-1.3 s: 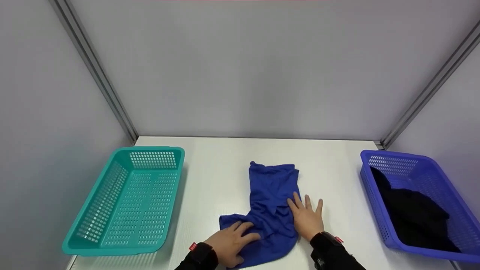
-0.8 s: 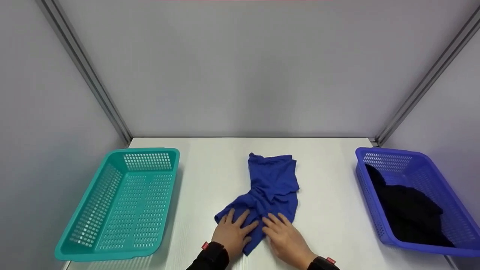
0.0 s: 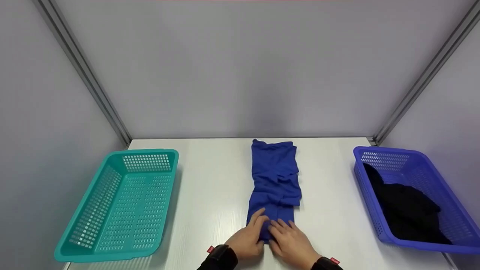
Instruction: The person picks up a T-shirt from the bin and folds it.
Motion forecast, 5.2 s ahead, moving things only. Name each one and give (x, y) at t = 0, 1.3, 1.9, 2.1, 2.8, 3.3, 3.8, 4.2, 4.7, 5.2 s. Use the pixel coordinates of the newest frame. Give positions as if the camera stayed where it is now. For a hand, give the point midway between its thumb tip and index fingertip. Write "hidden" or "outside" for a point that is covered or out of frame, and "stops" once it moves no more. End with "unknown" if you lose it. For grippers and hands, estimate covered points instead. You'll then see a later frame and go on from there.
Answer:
blue T-shirt: (275, 191) (277, 189) (277, 203) (277, 202) (277, 198) (276, 198) (276, 199) (276, 199) (276, 200) (275, 193)
left hand: (262, 231) (264, 228) (268, 228) (266, 217) (262, 195) (256, 203) (263, 228) (257, 238) (254, 238) unknown
right hand: (270, 231) (298, 229) (301, 229) (296, 218) (295, 198) (294, 203) (287, 227) (295, 239) (300, 245) (303, 225)

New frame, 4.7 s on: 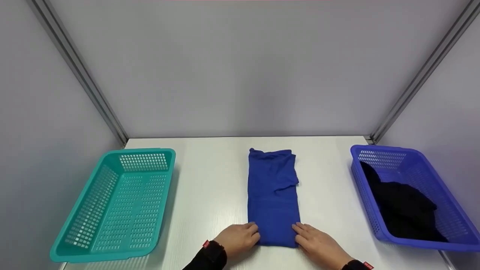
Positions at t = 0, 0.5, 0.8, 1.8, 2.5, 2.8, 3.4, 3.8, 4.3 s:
blue T-shirt: (273, 199) (272, 192) (272, 205) (267, 230) stops
right hand: (297, 243) (300, 224) (299, 217) (289, 205) (287, 207) (288, 205) (281, 222) (282, 238) (286, 260)

